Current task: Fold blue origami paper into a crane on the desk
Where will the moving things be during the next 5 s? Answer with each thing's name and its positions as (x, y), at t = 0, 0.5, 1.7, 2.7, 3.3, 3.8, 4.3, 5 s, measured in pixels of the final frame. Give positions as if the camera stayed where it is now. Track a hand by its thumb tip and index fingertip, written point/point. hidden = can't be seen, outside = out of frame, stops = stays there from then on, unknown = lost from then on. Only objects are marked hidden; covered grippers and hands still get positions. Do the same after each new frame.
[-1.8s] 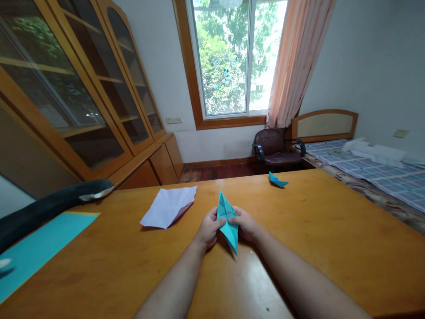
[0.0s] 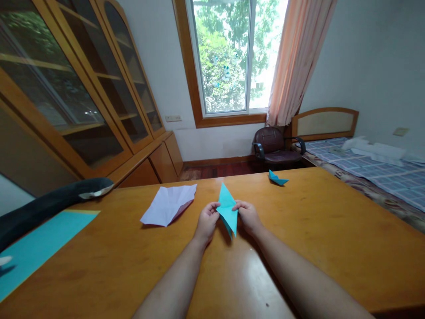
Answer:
creased turquoise origami paper: (227, 209) (229, 214) (223, 209) (221, 216) (223, 205) (223, 218) (229, 210) (225, 208)
left hand: (223, 211)/(220, 205) (228, 216)/(228, 211) (221, 208)/(221, 211) (224, 210)/(222, 210) (214, 209)/(214, 207) (220, 227)/(221, 215) (219, 214)/(217, 210) (215, 211)/(213, 210)
right hand: (235, 210)/(234, 211) (232, 210)/(230, 204) (228, 216)/(227, 195) (228, 216)/(222, 211) (236, 206)/(233, 202) (233, 212)/(231, 206) (236, 209)/(235, 204) (236, 207)/(236, 203)

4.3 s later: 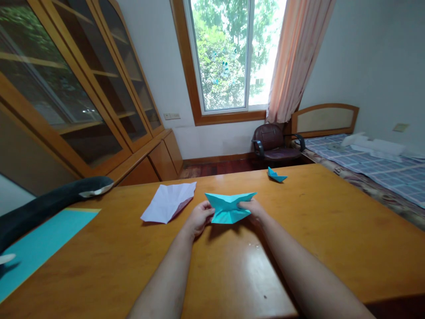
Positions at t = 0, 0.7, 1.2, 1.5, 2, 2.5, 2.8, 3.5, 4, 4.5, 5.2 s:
creased turquoise origami paper: (228, 207) (224, 205) (223, 211) (226, 210) (223, 207) (226, 212) (228, 214) (227, 213) (228, 216) (228, 216) (175, 182)
left hand: (218, 211)/(216, 207) (215, 208)/(213, 207) (218, 220)/(217, 205) (215, 218)/(218, 210) (199, 207)/(201, 210) (200, 211)/(201, 212) (210, 218)/(216, 221) (226, 216)/(227, 206) (226, 226)/(218, 208) unknown
right hand: (235, 206)/(234, 201) (236, 204)/(235, 200) (234, 205)/(237, 191) (239, 201)/(238, 199) (245, 198)/(248, 200) (251, 203)/(250, 199) (250, 201)/(246, 200) (227, 214)/(223, 203) unknown

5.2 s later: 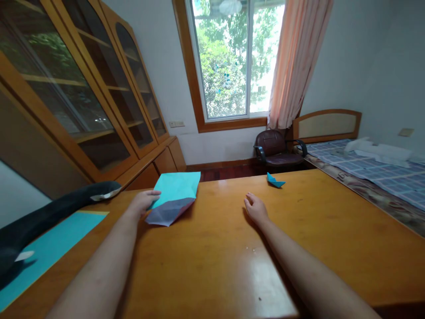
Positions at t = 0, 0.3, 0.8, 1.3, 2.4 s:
creased turquoise origami paper: (177, 187) (178, 205) (176, 206) stops
small blue folded origami: (275, 182) (275, 182) (275, 182) hidden (224, 209)
right hand: (246, 200)/(245, 195) (245, 200)/(244, 196) (254, 192)/(252, 187) unknown

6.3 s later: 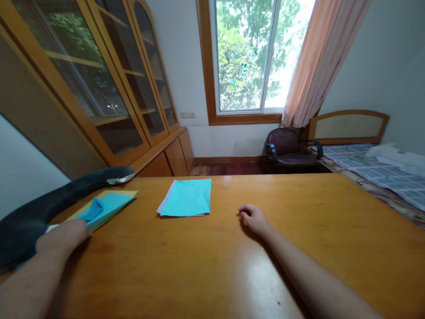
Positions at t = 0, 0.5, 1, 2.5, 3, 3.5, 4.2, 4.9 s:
creased turquoise origami paper: (187, 198) (187, 198) (187, 198) (188, 197) (188, 179) (203, 196) (201, 200) (182, 196)
creased lavender paper: (164, 203) (164, 203) (164, 203) (165, 201) (167, 172) (184, 187) (179, 205) (162, 201)
large turquoise paper sheet: (103, 210) (111, 199) (125, 179) (242, 215) (228, 214) (206, 226) (200, 229) (184, 226)
right hand: (242, 213)/(238, 213) (241, 213)/(238, 213) (219, 214)/(217, 209) (255, 203)/(251, 194) (240, 198)/(238, 192) (218, 194)/(217, 192) (221, 213)/(220, 204) (255, 211)/(251, 206)

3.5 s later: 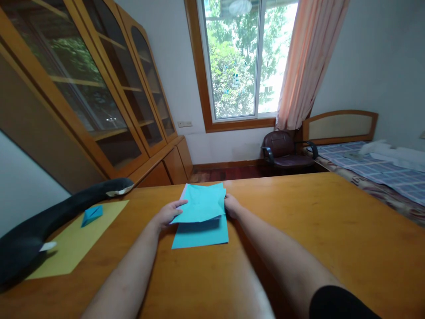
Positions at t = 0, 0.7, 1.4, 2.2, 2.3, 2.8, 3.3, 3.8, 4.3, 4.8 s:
creased turquoise origami paper: (201, 203) (200, 207) (180, 203) (178, 206) (178, 206) (178, 206) (178, 206) (178, 206) (179, 206) (185, 196)
creased lavender paper: (183, 195) (177, 213) (160, 210) stops
large turquoise paper sheet: (201, 230) (194, 232) (176, 230) (179, 225) stops
left hand: (185, 214)/(188, 201) (217, 222)/(212, 211) (204, 204)/(202, 197) (231, 218)/(230, 209) unknown
right hand: (216, 200)/(215, 198) (219, 218)/(218, 210) (253, 214)/(249, 209) (249, 217)/(249, 207) stops

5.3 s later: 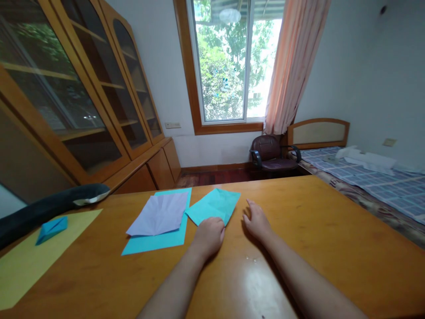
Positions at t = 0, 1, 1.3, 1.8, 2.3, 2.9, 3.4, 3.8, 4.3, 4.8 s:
creased turquoise origami paper: (214, 207) (231, 218) (230, 218) (226, 214) (227, 213) (225, 216) (226, 217) (227, 217) (226, 216) (230, 213)
left hand: (223, 228)/(223, 232) (205, 230)/(218, 220) (219, 233)/(226, 228) (208, 228)/(216, 225) (211, 220)/(213, 222) (209, 217)/(207, 207) (209, 216)/(207, 212) (209, 216)/(207, 219) (207, 216)/(205, 221) (211, 216)/(207, 222)
right hand: (246, 215)/(245, 200) (239, 227)/(231, 224) (239, 229)/(230, 225) (242, 222)/(240, 225) (248, 223)/(248, 226) (250, 221)/(243, 214) (253, 219)/(246, 216) (254, 219)/(250, 218) (254, 212)/(253, 211) (226, 236)/(222, 229)

